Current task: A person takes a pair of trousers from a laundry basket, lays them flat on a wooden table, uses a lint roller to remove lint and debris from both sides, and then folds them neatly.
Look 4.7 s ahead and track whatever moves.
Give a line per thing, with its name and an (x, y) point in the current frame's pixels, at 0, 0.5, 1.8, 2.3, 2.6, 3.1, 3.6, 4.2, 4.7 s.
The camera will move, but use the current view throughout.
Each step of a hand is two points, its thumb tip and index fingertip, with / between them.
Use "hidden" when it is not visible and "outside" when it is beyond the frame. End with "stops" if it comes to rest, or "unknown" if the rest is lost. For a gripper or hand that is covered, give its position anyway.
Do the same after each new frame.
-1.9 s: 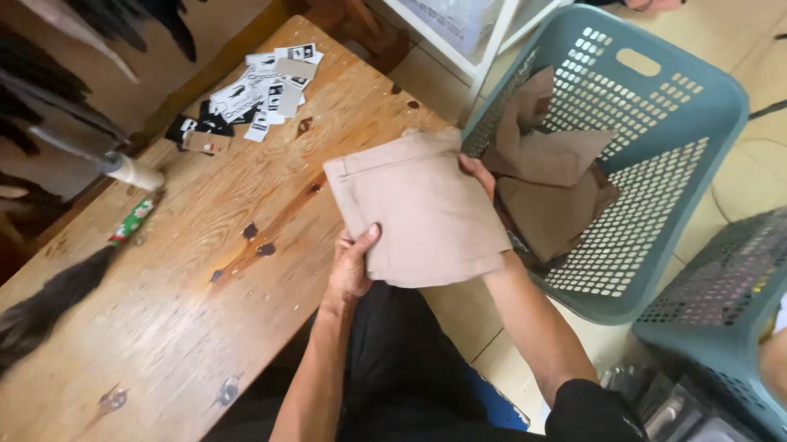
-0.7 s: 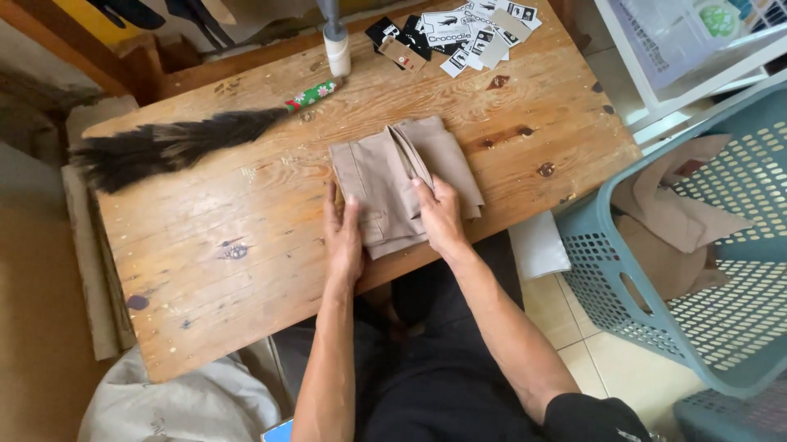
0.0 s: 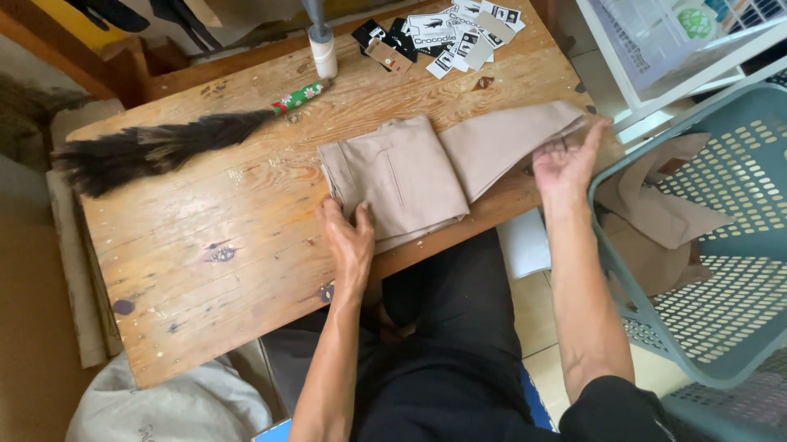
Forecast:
beige trousers: (440, 169) (436, 168) (425, 171) (408, 165) (409, 163) (409, 174) (438, 171) stops
white lint roller with grey handle: (321, 37) (321, 37) (321, 37) (321, 37) (321, 37) (321, 37) (321, 37) (367, 96) (375, 179)
left hand: (362, 206)/(347, 205) (335, 204)/(326, 207) (279, 247)/(249, 240) (292, 231)/(267, 193) (322, 220)/(292, 191) (322, 237)/(291, 203) (346, 233)/(314, 199) (345, 234)/(315, 204) (340, 237)/(290, 206)
right hand: (608, 119)/(571, 125) (493, 165)/(499, 158) (437, 172)/(448, 145) (399, 166)/(420, 131) (330, 208)/(341, 162) (385, 187)/(395, 147) (350, 82)/(362, 18) (382, 135)/(380, 111) (387, 212)/(376, 190)

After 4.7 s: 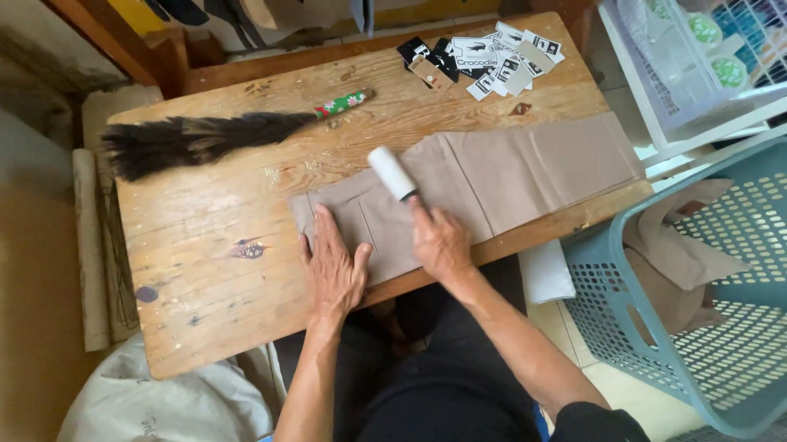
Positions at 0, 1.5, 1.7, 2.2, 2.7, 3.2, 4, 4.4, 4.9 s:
white lint roller with grey handle: (405, 190) (405, 272) (435, 257) (368, 282) (397, 234) (397, 205) (326, 230) (333, 231) (352, 283)
left hand: (369, 245)/(323, 209) (347, 242)/(315, 208) (334, 246)/(312, 211) (309, 267)/(301, 252) (311, 269)/(303, 257) (312, 269)/(303, 256) (308, 267)/(229, 241) (261, 281)/(198, 264) (241, 281)/(186, 267)
right hand: (415, 224)/(407, 201) (415, 306)/(412, 287) (444, 289)/(441, 271) (383, 310)/(376, 294) (400, 266)/(395, 248) (396, 234)/(396, 215) (344, 241)/(333, 235) (348, 249)/(336, 242) (362, 308)/(352, 293)

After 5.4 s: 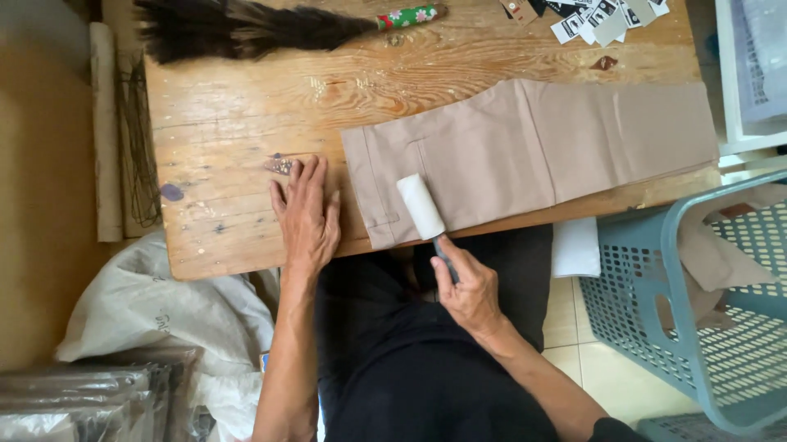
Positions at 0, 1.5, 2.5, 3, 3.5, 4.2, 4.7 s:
beige trousers: (536, 147) (536, 147) (536, 147) (536, 147) (542, 148) (493, 151) (493, 149)
white lint roller with grey handle: (432, 231) (500, 158) (519, 166) (530, 203) (508, 220) (537, 202) (484, 190)
left hand: (337, 195)/(324, 160) (380, 221)/(362, 178) (431, 211)/(413, 172) (425, 209)/(414, 171) (454, 195)/(411, 160) (368, 199)/(322, 159) (432, 201)/(395, 152)
right hand: (434, 258)/(436, 239) (497, 186)/(502, 168) (510, 195)/(514, 176) (519, 230)/(526, 210) (505, 253)/(510, 236) (526, 229)/(534, 212) (484, 218)/(485, 201)

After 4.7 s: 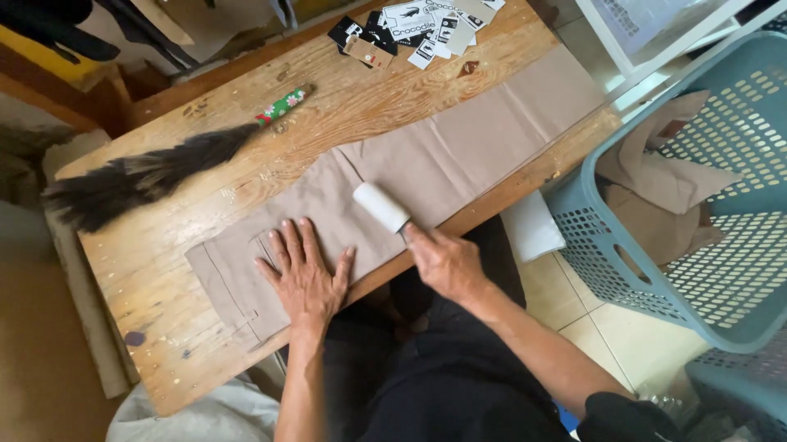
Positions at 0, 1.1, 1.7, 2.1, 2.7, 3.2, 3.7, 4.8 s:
beige trousers: (393, 182) (393, 182) (393, 182) (393, 182) (383, 182) (355, 211) stops
white lint roller with grey handle: (400, 222) (315, 214) (370, 233) (429, 206) (464, 209) (469, 197) (401, 221) (396, 195)
left hand: (352, 254)/(305, 223) (344, 261)/(300, 224) (346, 255)/(295, 223) (345, 254)/(296, 223) (400, 226)/(356, 190) (343, 258)/(301, 223) stops
right hand: (410, 247)/(405, 232) (335, 241)/(321, 219) (388, 259)/(377, 240) (428, 234)/(427, 215) (465, 240)/(468, 220) (471, 221)/(470, 206) (416, 243)/(408, 230) (403, 225)/(397, 204)

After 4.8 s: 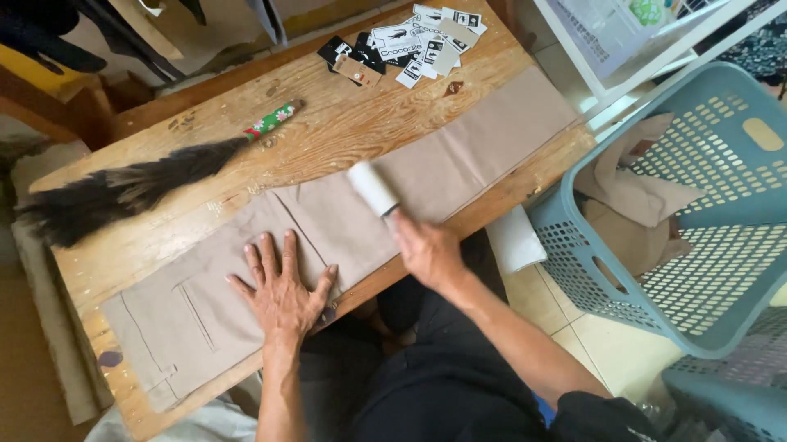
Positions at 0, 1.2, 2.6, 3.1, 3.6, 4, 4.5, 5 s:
beige trousers: (344, 223) (319, 241) (287, 262) stops
white lint roller with grey handle: (386, 207) (439, 226) (366, 231) (499, 142) (491, 139) (447, 185) (410, 242) (422, 243)
left hand: (335, 270)/(291, 234) (374, 255)/(333, 219) (361, 270)/(315, 227) stops
right hand: (393, 236)/(386, 216) (442, 256)/(446, 243) (382, 258)/(377, 243) (497, 168)/(501, 158) (490, 165)/(491, 156) (455, 211)/(449, 199) (423, 265)/(417, 252) (432, 271)/(429, 256)

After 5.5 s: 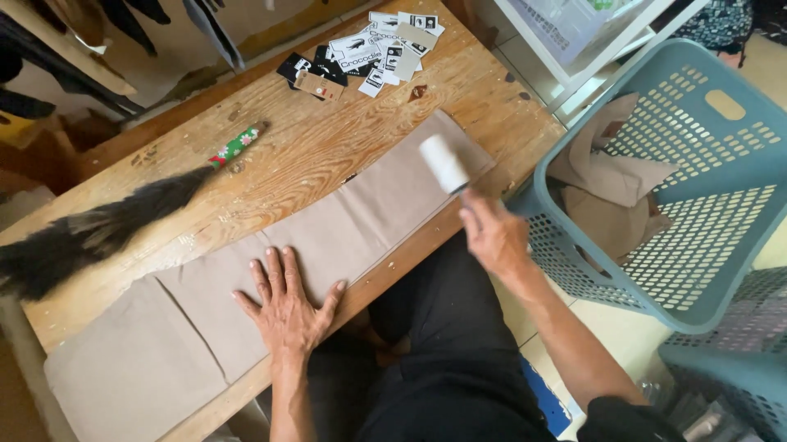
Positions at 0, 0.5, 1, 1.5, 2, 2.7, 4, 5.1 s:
white lint roller with grey handle: (456, 184) (485, 164) (460, 131) (496, 127) (481, 125) (409, 146) (374, 214) (443, 186)
left hand: (342, 284)/(289, 249) (341, 284)/(289, 250) (341, 288)/(289, 251) (341, 288)/(289, 251) (340, 288)/(289, 251) (339, 289)/(288, 252) (312, 288)/(269, 257) (327, 291)/(290, 256)
right hand: (462, 211)/(461, 197) (486, 187)/(488, 177) (462, 157)/(461, 146) (485, 162)/(496, 161) (477, 162)/(490, 156) (392, 197)/(406, 197) (388, 242)/(384, 228) (453, 207)/(451, 197)

